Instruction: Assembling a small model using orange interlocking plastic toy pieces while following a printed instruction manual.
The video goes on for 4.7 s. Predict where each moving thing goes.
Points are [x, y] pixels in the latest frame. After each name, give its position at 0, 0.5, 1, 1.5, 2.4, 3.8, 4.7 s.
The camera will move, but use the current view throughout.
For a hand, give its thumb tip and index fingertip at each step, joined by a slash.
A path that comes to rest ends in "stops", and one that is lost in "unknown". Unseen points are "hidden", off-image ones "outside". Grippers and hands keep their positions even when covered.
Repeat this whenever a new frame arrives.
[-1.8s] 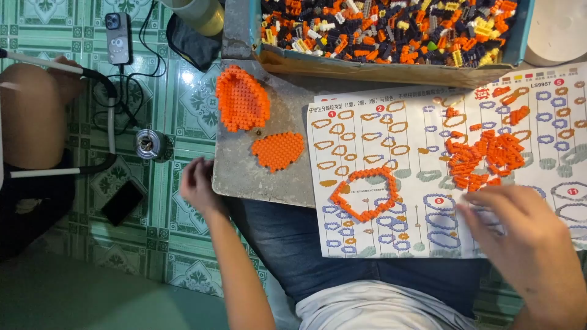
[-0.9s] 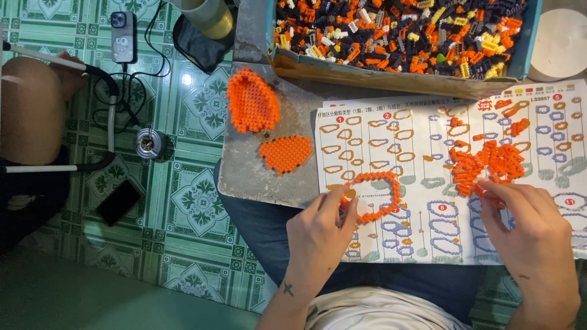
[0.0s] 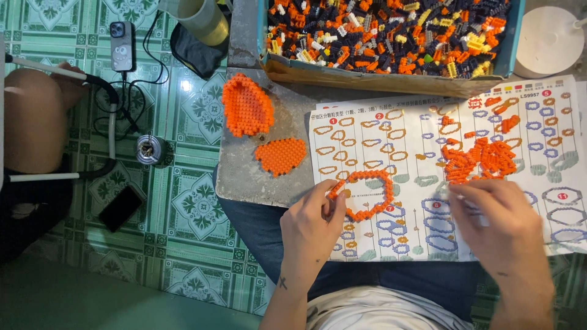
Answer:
orange toy-brick ring: [362, 195] [363, 200] [371, 210] [377, 211] [348, 229] [328, 203] [327, 201]
left hand: [341, 197]/[335, 184] [348, 203]/[342, 191] [371, 213]/[371, 200] [358, 197]/[358, 186] [322, 243]/[334, 207] [308, 222]/[309, 184] [307, 218]/[308, 182]
right hand: [455, 201]/[457, 189] [371, 196]/[370, 174] [382, 217]/[381, 203] [387, 209]/[385, 192] [372, 211]/[360, 198] [368, 212]/[363, 187] [368, 213]/[361, 187]

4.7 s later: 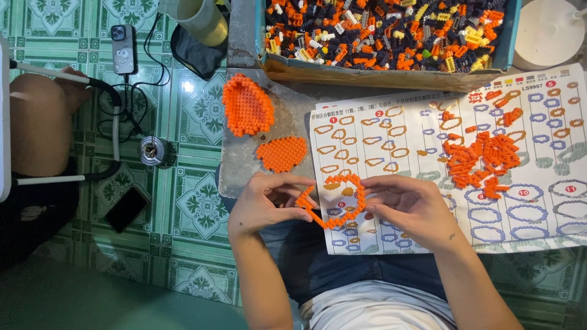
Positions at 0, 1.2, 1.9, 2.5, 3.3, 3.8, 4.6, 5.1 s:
orange toy-brick ring: [332, 201] [335, 200] [344, 200] [368, 215] [364, 223] [357, 199] [370, 205] [370, 248]
left hand: [312, 219]/[312, 182] [313, 212]/[312, 181] [320, 211]/[313, 185] [345, 221]/[338, 197] [354, 234]/[350, 216] [365, 227]/[357, 201] [382, 238]/[371, 203] [374, 234]/[377, 242]
right hand: [373, 212]/[366, 186] [375, 206]/[368, 188] [380, 217]/[375, 183] [404, 237]/[412, 200] [389, 219]/[384, 202] [391, 208]/[380, 198] [393, 209]/[385, 202] [403, 209]/[402, 183]

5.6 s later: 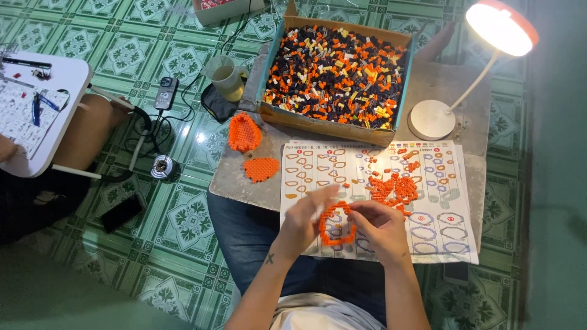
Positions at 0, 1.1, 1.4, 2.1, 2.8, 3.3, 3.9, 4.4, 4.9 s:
left hand: [336, 207]/[340, 197] [345, 204]/[348, 197] [346, 208]/[349, 201] [345, 207]/[353, 195] [350, 217]/[357, 209] [351, 217]/[349, 209] [348, 227]/[351, 219] [350, 232]/[351, 226] [349, 215]/[347, 206]
right hand: [351, 216]/[350, 206] [354, 207]/[351, 197] [353, 215]/[351, 206] [354, 215]/[353, 199] [352, 216]/[354, 197] [357, 220]/[355, 208] [355, 225]/[353, 222] [356, 229]/[356, 223] [356, 216]/[354, 208]

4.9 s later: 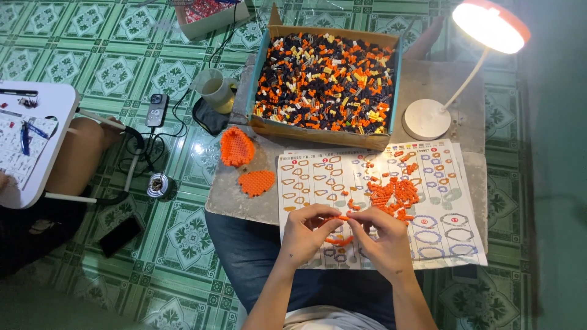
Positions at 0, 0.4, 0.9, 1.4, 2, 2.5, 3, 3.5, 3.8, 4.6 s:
orange toy-brick ring: [337, 230] [337, 237] [338, 237] [340, 242] [334, 233] [340, 238] [342, 245] [340, 240] [342, 241] [335, 238]
left hand: [342, 225]/[339, 216] [340, 227]/[344, 220] [343, 228]/[343, 220] [346, 233]/[348, 227] [333, 220]/[336, 207] [344, 232]/[343, 222] [347, 234]/[346, 227] [345, 228]/[346, 216] [347, 236]/[348, 224] [340, 227]/[340, 217]
right hand: [349, 225]/[347, 218] [357, 219]/[357, 207] [350, 229]/[348, 222] [355, 234]/[352, 228] [357, 220]/[358, 201] [352, 231]/[348, 224] [352, 236]/[349, 228] [350, 230]/[346, 218] [352, 237]/[350, 227] [358, 217]/[353, 207]

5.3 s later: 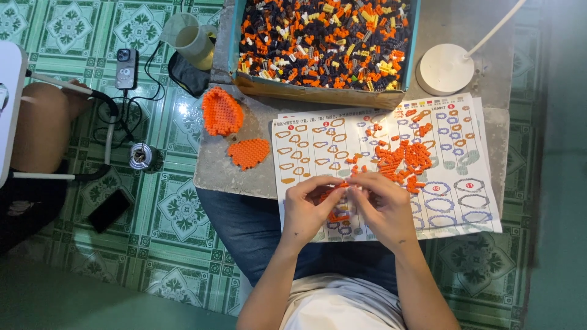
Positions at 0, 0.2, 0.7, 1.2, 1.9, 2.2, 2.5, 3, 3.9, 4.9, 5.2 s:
orange toy-brick ring: [335, 202] [334, 204] [334, 206] [336, 193] [335, 186] [337, 193] [340, 186] [330, 182] [339, 200] [333, 193] [338, 195]
left hand: [345, 192]/[343, 182] [347, 196]/[346, 188] [347, 199]/[350, 188] [345, 199]/[346, 188] [344, 194]/[344, 181] [342, 197]/[345, 187] [344, 193]/[348, 178] [336, 186]/[333, 171] [344, 206]/[343, 198] [342, 198]/[345, 184] [339, 198]/[342, 192]
right hand: [352, 188]/[345, 179] [353, 193]/[347, 185] [359, 186]/[360, 167] [355, 196]/[352, 187] [350, 192]/[345, 182] [351, 195]/[347, 187] [355, 188]/[349, 176] [351, 181]/[347, 168] [352, 203]/[350, 194] [347, 197]/[341, 185] [349, 197]/[345, 189]

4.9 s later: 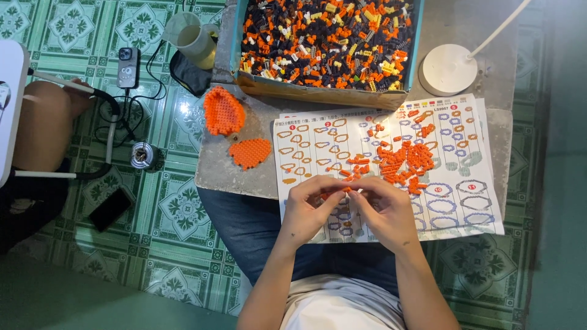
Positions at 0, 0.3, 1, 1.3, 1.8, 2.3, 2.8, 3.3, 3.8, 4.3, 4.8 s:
orange toy-brick ring: [337, 192] [341, 194] [329, 188] [338, 193] [347, 197] [348, 196] [347, 195] [341, 191] [337, 186] [341, 186] [344, 191]
left hand: [345, 197]/[348, 183] [342, 197]/[345, 192] [330, 181]/[333, 169] [331, 183]/[330, 177] [338, 195]/[336, 186] [341, 200]/[342, 189] [338, 199]/[339, 188] [350, 202]/[351, 192] [345, 191]/[345, 188] [342, 192]/[342, 187] [346, 198]/[348, 192]
right hand: [350, 196]/[345, 184] [352, 197]/[348, 189] [358, 185]/[352, 172] [338, 202]/[335, 187] [340, 203]/[340, 194] [346, 204]/[348, 190] [359, 197]/[354, 187] [359, 185]/[355, 177] [352, 197]/[347, 185] [352, 191]/[349, 176] [352, 195]/[350, 188]

